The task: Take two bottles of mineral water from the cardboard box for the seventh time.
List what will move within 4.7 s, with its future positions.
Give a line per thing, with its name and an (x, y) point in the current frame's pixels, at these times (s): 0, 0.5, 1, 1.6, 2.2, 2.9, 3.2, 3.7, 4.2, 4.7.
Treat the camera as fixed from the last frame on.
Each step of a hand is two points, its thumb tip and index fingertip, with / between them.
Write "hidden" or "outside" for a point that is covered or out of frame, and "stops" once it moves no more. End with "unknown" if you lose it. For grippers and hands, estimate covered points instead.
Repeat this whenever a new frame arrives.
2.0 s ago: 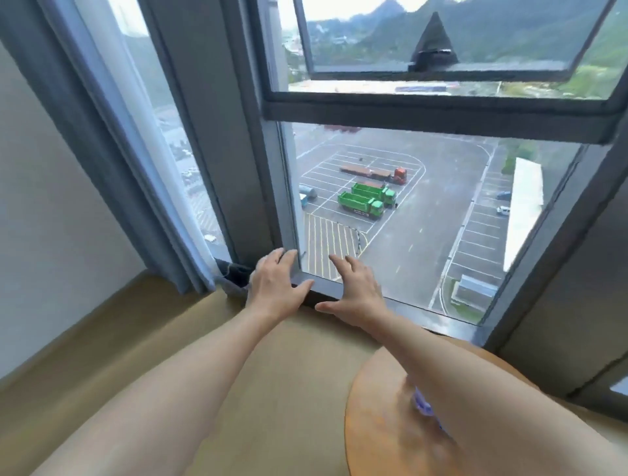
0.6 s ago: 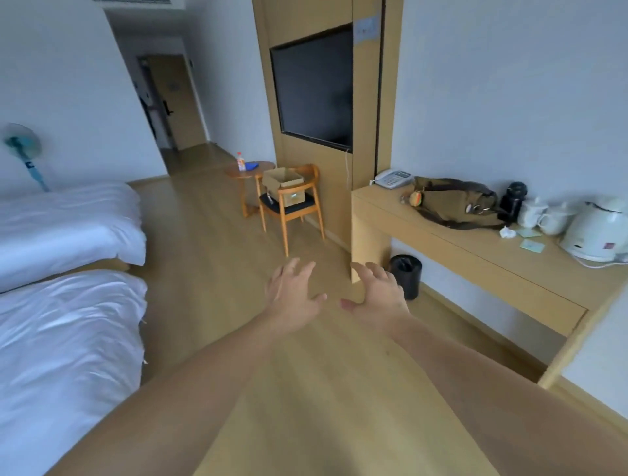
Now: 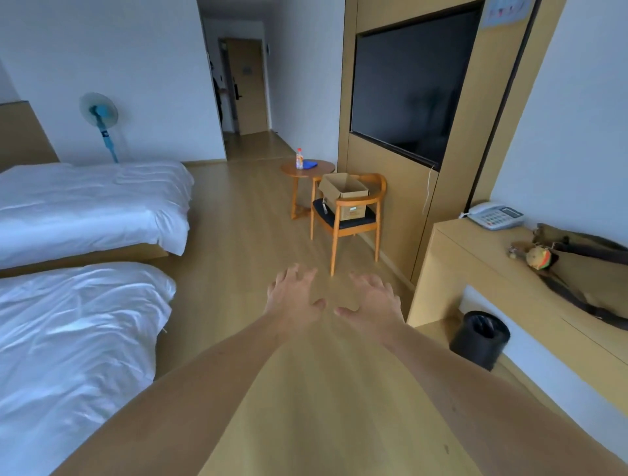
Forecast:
clear water bottle with blue label: hidden hidden hidden hidden hidden (338, 198) (338, 198) (339, 200) (336, 200) (342, 182)
clear water bottle with blue label: hidden hidden hidden hidden hidden (338, 200) (338, 200) (339, 209) (340, 206) (347, 189)
left hand: (323, 300)/(312, 266) (309, 221)/(303, 204) (316, 180)/(311, 170) (315, 165)/(314, 158) (325, 165)/(326, 161) (337, 178)/(340, 178) (338, 187)/(341, 188) (331, 197)/(341, 199) (332, 197)/(337, 200) (338, 178)/(343, 183)
right hand: (335, 307)/(351, 271) (319, 226)/(330, 207) (322, 184)/(329, 172) (319, 170)/(326, 165) (327, 173)/(335, 171) (335, 184)/(343, 187) (334, 194)/(341, 199) (333, 207)/(341, 210) (335, 204)/(343, 207) (339, 188)/(349, 190)

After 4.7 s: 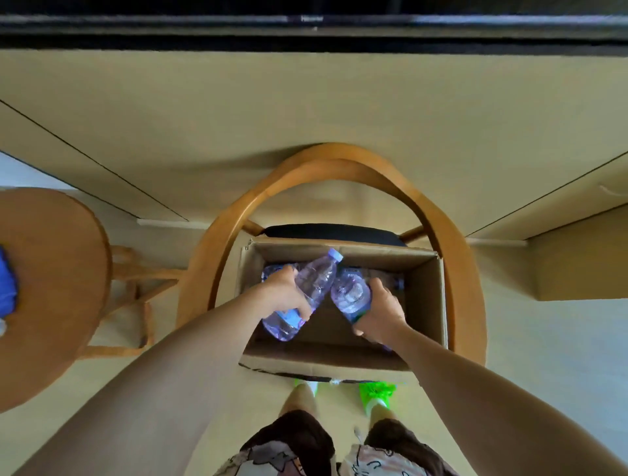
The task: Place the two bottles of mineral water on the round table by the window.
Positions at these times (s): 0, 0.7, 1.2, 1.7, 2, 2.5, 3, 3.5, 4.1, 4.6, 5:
clear water bottle with blue label: (303, 294) (440, 109) outside hidden hidden hidden hidden hidden hidden hidden hidden
clear water bottle with blue label: (357, 302) (507, 181) outside hidden hidden hidden hidden hidden hidden hidden hidden
left hand: (309, 320)/(297, 284) (543, 109)/(477, 112) unknown
right hand: (351, 334)/(362, 293) (515, 113)/(505, 120) unknown

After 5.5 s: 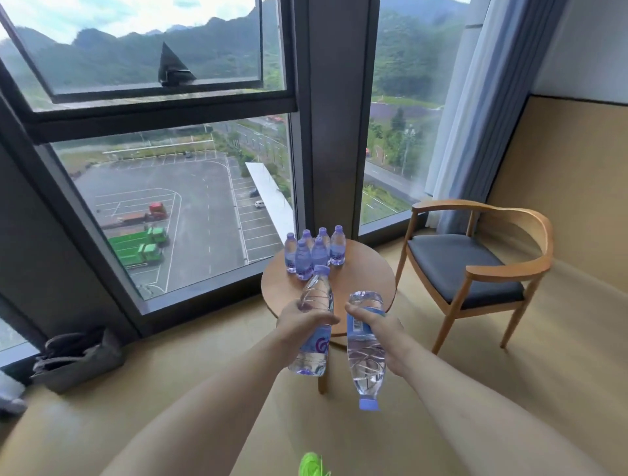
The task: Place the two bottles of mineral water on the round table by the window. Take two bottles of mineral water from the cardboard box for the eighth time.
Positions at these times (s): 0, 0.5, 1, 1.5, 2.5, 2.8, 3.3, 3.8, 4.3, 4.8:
clear water bottle with blue label: (314, 323) (313, 275) (316, 274) (314, 280) (318, 278) (314, 274) (317, 275) (314, 275) (314, 275) hidden
clear water bottle with blue label: (366, 346) (347, 277) (347, 259) (341, 252) (333, 242) (334, 242) (333, 242) (332, 238) hidden hidden
left hand: (341, 321)/(322, 309) (327, 257)/(321, 261) (328, 258)/(318, 251) (320, 268)/(317, 259) (322, 263)/(317, 255) (310, 261)/(314, 254) (310, 261)/(315, 254) (306, 225)/(300, 219) (261, 223)/(241, 214) outside
right hand: (343, 308)/(349, 319) (331, 260)/(340, 274) (339, 262)/(345, 266) (337, 248)/(336, 255) (330, 234)/(334, 241) (331, 235)/(335, 241) (331, 235)/(335, 244) (323, 222)/(327, 224) (268, 225)/(259, 216) outside

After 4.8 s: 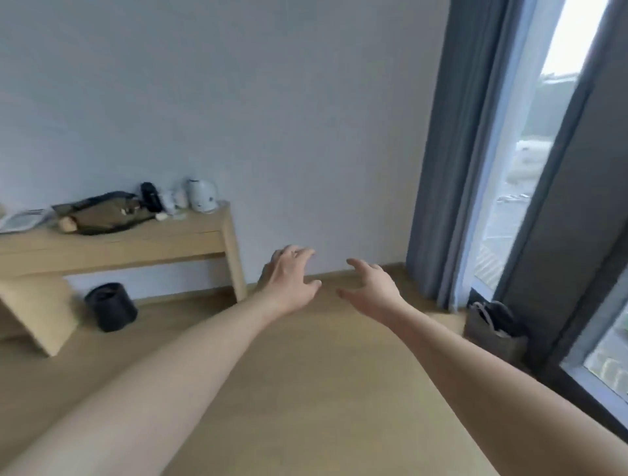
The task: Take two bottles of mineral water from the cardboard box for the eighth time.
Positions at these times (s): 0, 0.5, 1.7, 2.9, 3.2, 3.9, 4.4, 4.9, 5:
left hand: (320, 278)/(311, 251) outside outside outside outside outside outside outside outside
right hand: (336, 291)/(348, 260) (4, 320)/(12, 281) outside outside outside outside outside outside outside

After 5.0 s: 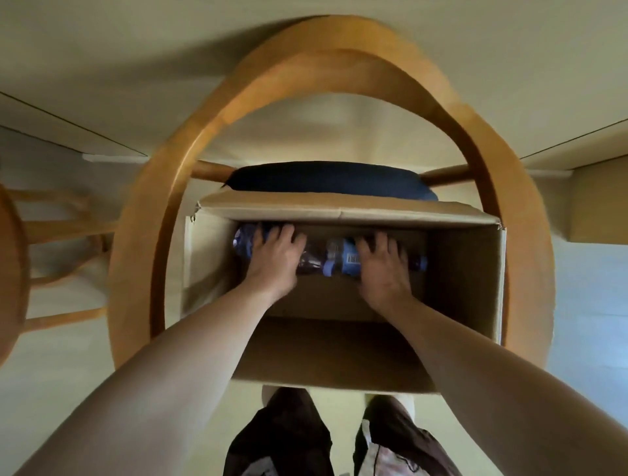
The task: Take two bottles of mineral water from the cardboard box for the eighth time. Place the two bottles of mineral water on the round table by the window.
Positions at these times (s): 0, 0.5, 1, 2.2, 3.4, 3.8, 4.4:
clear water bottle with blue label: (282, 250) (285, 283) (414, 301) hidden hidden hidden hidden
clear water bottle with blue label: (375, 258) (367, 277) (554, 349) hidden hidden hidden hidden
left hand: (285, 271)/(299, 237) (309, 298)/(301, 261) (504, 363)/(470, 276) unknown
right hand: (361, 280)/(360, 237) (352, 304)/(377, 265) (523, 327)/(587, 315) unknown

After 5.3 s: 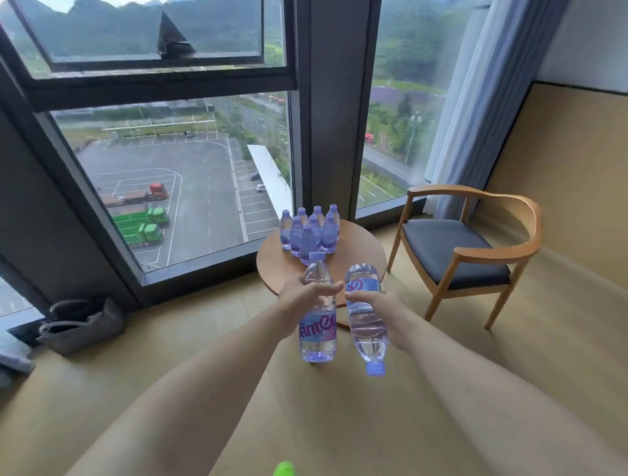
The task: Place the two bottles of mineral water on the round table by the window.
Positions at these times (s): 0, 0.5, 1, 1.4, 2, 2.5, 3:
clear water bottle with blue label: (317, 310) (309, 252) (317, 240) (314, 245) (317, 249) (320, 249) (319, 244)
clear water bottle with blue label: (366, 317) (343, 261) (341, 239) (330, 239) (322, 230) (324, 228) (325, 225)
left hand: (345, 283)/(331, 285) (327, 234)/(315, 239) (330, 240)/(316, 235) (323, 249)/(315, 243) (319, 252)/(316, 243) (323, 252)/(317, 243) (324, 248)/(314, 238)
right hand: (341, 298)/(352, 299) (328, 245)/(334, 256) (331, 238)/(342, 243) (330, 235)/(332, 234) (321, 230)/(324, 226) (323, 231)/(323, 225) (326, 227)/(327, 225)

